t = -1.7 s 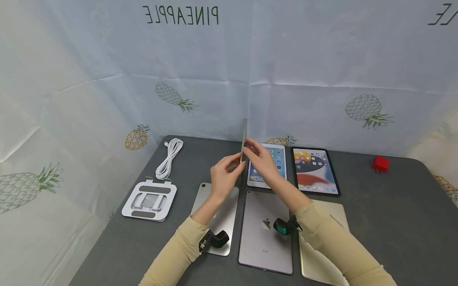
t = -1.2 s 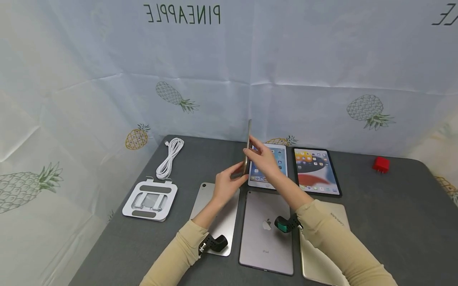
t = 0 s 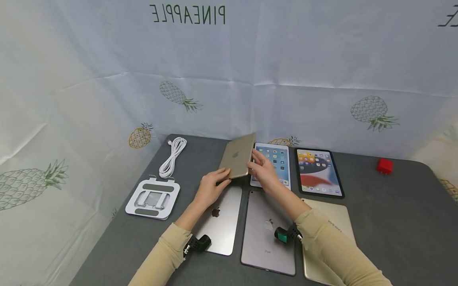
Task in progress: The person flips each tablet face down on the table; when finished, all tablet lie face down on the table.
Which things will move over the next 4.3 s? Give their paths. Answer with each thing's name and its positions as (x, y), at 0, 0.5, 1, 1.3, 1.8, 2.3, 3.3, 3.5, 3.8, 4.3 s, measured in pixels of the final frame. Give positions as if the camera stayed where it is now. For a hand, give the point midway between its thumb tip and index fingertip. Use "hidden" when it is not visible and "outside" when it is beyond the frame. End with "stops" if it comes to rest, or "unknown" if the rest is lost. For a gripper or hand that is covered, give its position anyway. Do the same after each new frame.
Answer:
left hand: (229, 177) (219, 177) (216, 176) (215, 176) (215, 176) (218, 177) (218, 178) (220, 177) (234, 171) (254, 175)
right hand: (250, 156) (242, 168) (241, 175) (241, 183) (243, 184) (243, 185) (243, 185) (243, 179) (254, 170) (277, 173)

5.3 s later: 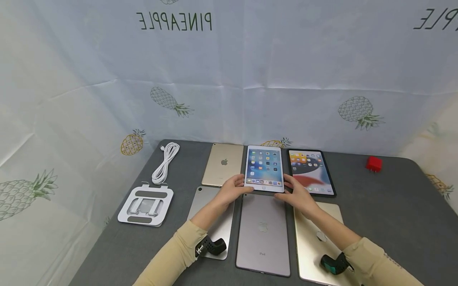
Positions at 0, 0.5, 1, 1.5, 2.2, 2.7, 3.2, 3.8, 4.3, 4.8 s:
small gold tablet with white bezel: (264, 168) (264, 168) (262, 167) (259, 165) (260, 162) (268, 160) (275, 157) (279, 157) (272, 161) (270, 167)
left hand: (248, 183) (248, 182) (243, 179) (245, 177) (249, 168) (266, 166) (276, 169) (280, 176) (277, 180) (266, 185)
right hand: (281, 186) (281, 186) (278, 187) (275, 187) (268, 172) (269, 148) (275, 147) (282, 148) (284, 152) (289, 164)

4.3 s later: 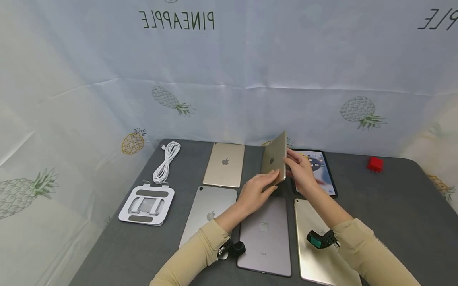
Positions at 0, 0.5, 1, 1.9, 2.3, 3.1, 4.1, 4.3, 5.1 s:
small gold tablet with white bezel: (274, 160) (272, 167) (270, 168) stops
left hand: (279, 180) (267, 185) (259, 186) (256, 186) (256, 186) (263, 181) (296, 183) (301, 187) (303, 189)
right hand: (286, 152) (290, 164) (288, 168) (283, 173) (281, 174) (285, 172) (327, 183) (332, 187) (334, 190)

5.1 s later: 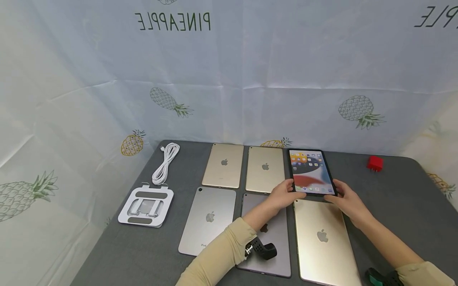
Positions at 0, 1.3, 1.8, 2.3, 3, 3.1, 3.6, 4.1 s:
small dark gray tablet with black bezel: (312, 172) (307, 169) (301, 168) (301, 167) (299, 161) (301, 161) (310, 163) (318, 165)
left hand: (301, 189) (294, 180) (292, 179) (293, 179) (304, 166) (307, 169) (308, 187) (307, 189)
right hand: (333, 190) (329, 187) (320, 183) (289, 159) (299, 147) (302, 147) (317, 148) (334, 151)

